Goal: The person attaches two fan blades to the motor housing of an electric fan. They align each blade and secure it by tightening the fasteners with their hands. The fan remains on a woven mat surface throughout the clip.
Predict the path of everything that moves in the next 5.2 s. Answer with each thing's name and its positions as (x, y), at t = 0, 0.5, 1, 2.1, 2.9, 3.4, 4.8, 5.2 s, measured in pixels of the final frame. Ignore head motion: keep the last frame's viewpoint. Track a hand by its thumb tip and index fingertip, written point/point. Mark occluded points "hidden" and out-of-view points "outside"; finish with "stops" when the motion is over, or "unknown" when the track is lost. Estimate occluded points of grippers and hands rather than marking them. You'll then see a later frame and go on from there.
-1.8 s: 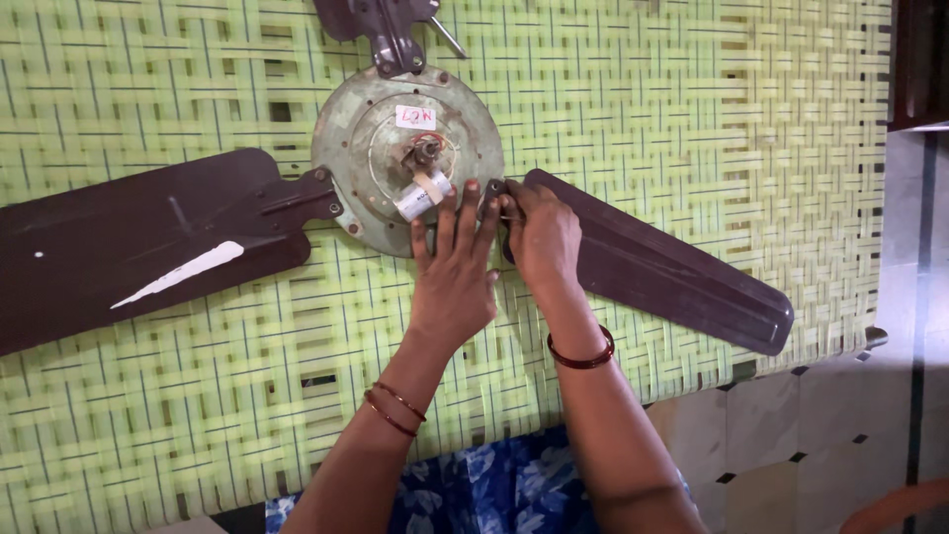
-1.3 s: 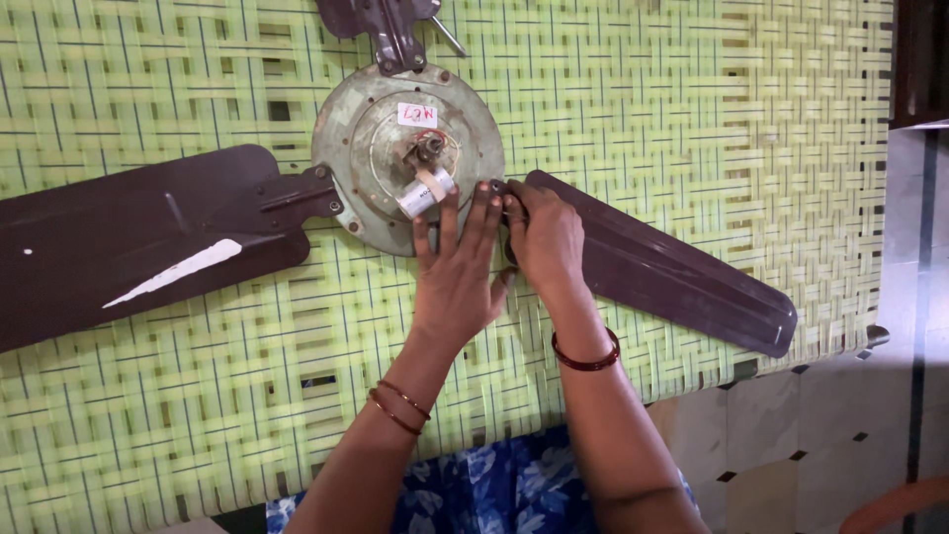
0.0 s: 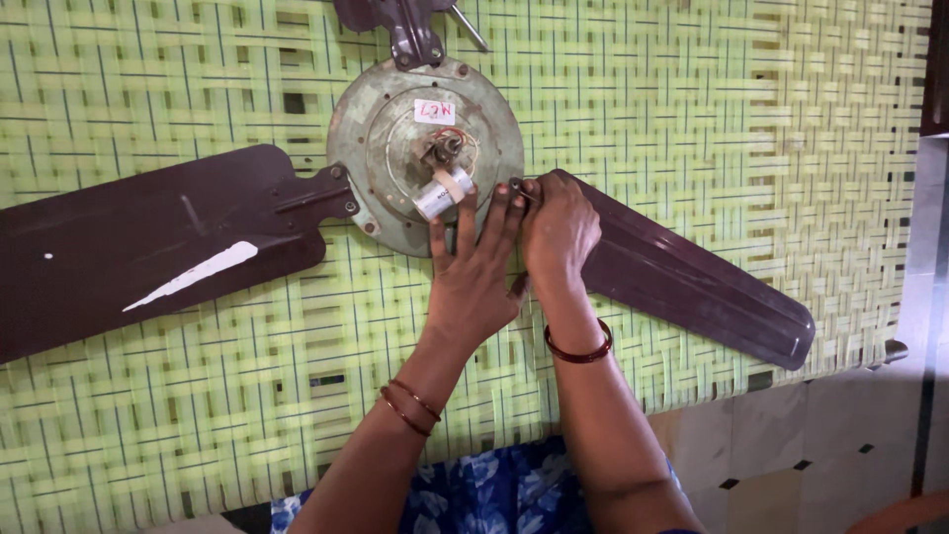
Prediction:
thin metal screwdriver: hidden hidden hidden (595, 167) (563, 173) (553, 177) stops
right hand: (532, 180)/(538, 194) (533, 180)/(537, 193) (530, 181)/(535, 183) (573, 181)/(565, 179) (533, 182)/(534, 172) (532, 186)/(531, 176) stops

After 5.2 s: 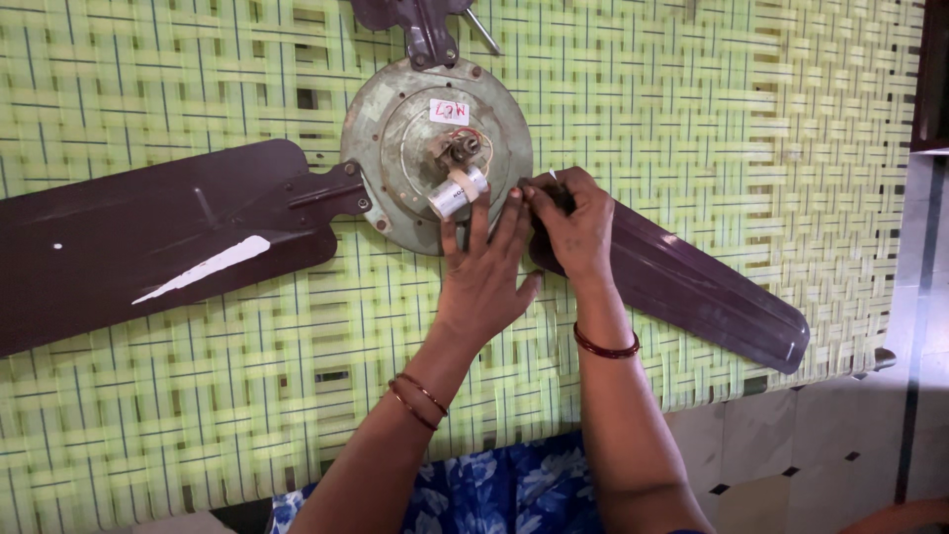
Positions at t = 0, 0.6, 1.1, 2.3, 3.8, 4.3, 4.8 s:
right hand: (532, 190)/(538, 184) (539, 192)/(532, 176) (534, 193)/(536, 173) (544, 191)/(541, 177) (542, 190)/(538, 178) (532, 191)/(539, 188) (584, 201)/(588, 176)

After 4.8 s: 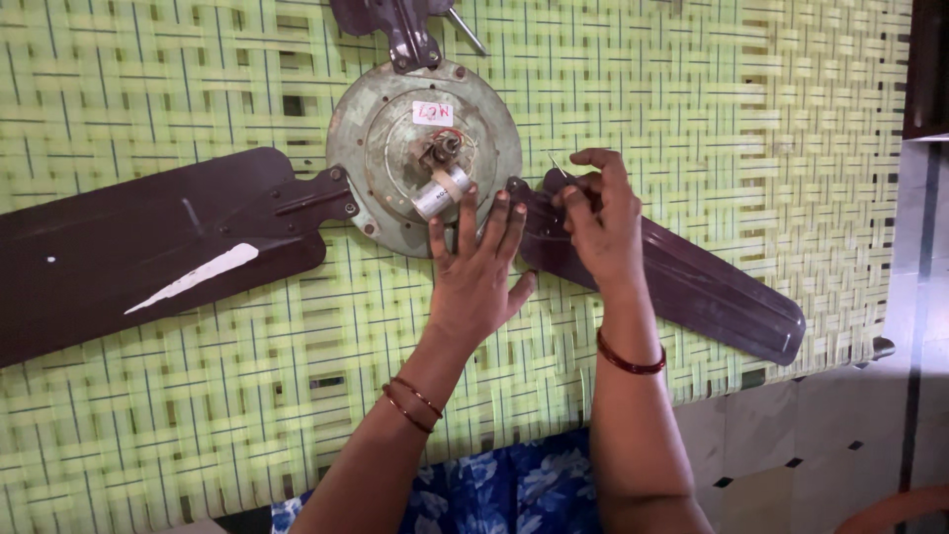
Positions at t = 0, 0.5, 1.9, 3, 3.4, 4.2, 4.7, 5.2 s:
thin metal screwdriver: (565, 175) (541, 171) (537, 163) (544, 164) (541, 164) (547, 168) (543, 161) (536, 165)
right hand: (575, 197)/(578, 172) (528, 191)/(528, 183) (522, 189)/(522, 180) (525, 189)/(530, 185) (526, 190)/(529, 183) (529, 196)/(529, 186) (528, 188)/(525, 178) (519, 194)/(519, 186)

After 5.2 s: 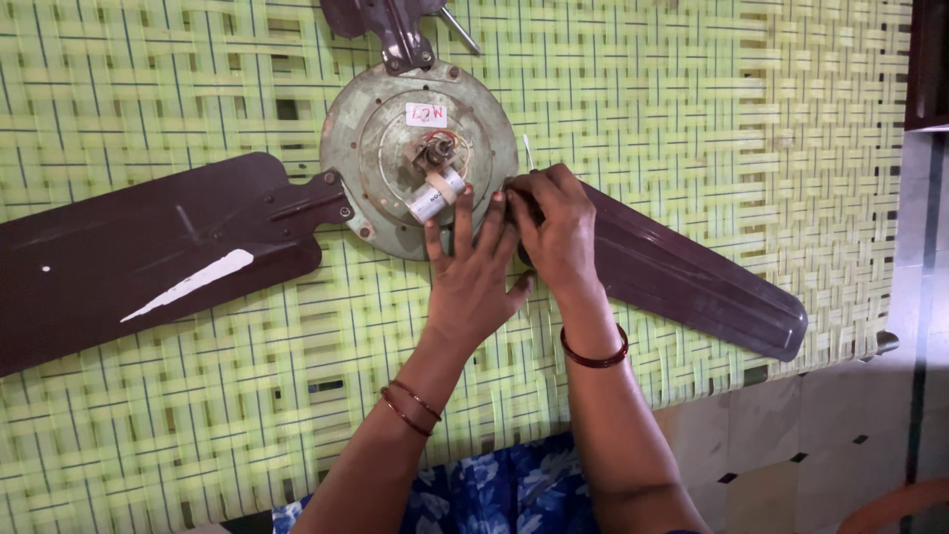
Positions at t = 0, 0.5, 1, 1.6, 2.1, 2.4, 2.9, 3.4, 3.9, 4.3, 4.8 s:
thin metal screwdriver: (531, 160) (541, 157) (537, 156) (540, 158) (551, 162) (557, 165) (538, 160) stops
right hand: (515, 190)/(515, 182) (527, 185)/(522, 174) (518, 185)/(520, 177) (512, 186)/(522, 184) (559, 173)/(543, 164) (562, 183)/(550, 179) (525, 186)/(521, 178) stops

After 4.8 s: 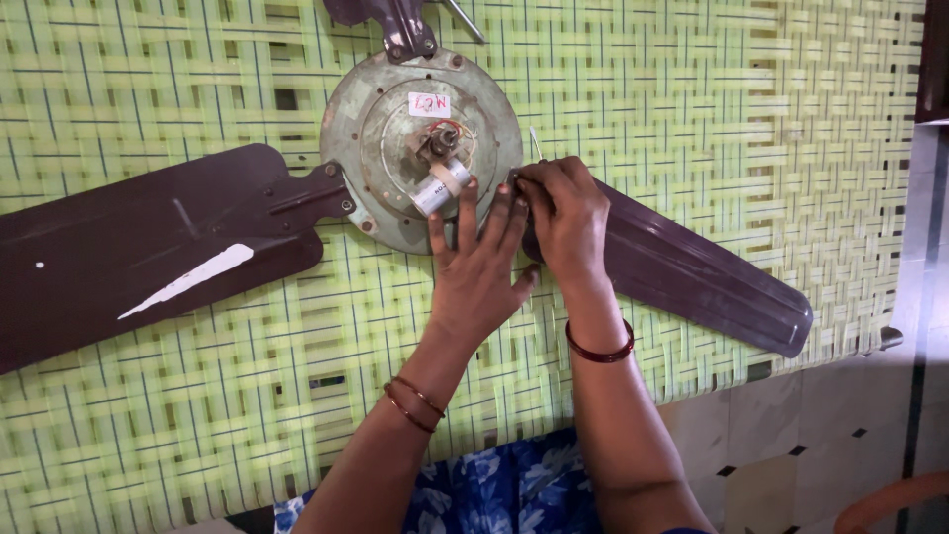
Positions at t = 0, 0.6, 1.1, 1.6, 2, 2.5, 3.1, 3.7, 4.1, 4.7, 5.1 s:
left hand: (533, 273)/(519, 200) (519, 255)/(520, 209) (493, 233)/(510, 210) stops

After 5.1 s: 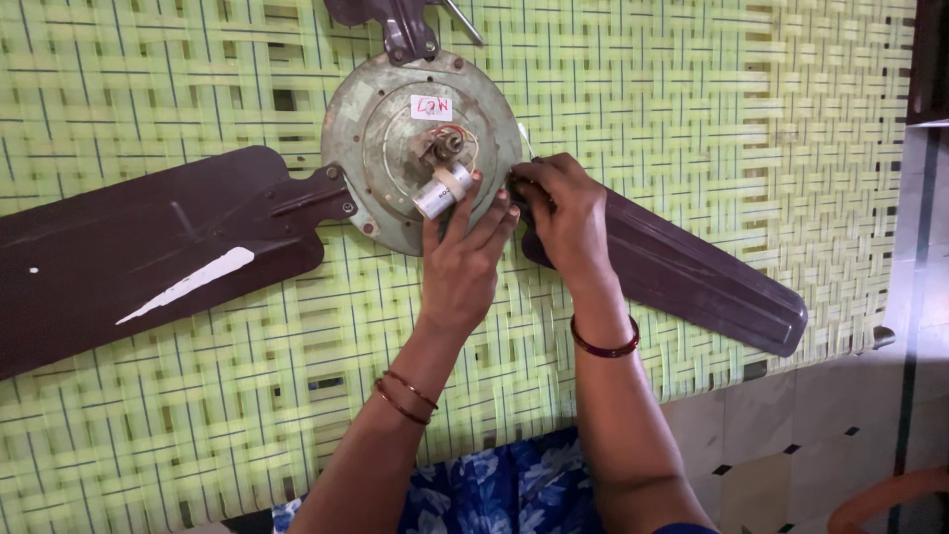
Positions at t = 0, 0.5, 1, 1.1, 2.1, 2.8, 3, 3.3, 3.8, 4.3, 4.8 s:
thin metal screwdriver: (531, 150) (527, 154) (531, 151) (533, 152) (530, 154) (583, 137) (577, 131) (568, 128) (567, 124) (567, 123) (546, 134)
small metal screw: hidden hidden hidden hidden hidden (553, 162) (552, 159) (546, 157) (545, 154) (543, 151) (524, 169)
right hand: (525, 186)/(519, 168) (534, 186)/(518, 172) (522, 183)/(519, 172) (527, 181)/(522, 170) (523, 189)/(518, 175) (561, 160)/(563, 158) (561, 154)/(563, 153) (555, 155)/(555, 149) (557, 151)/(555, 144) (555, 145)/(555, 141) (534, 168)/(537, 160)

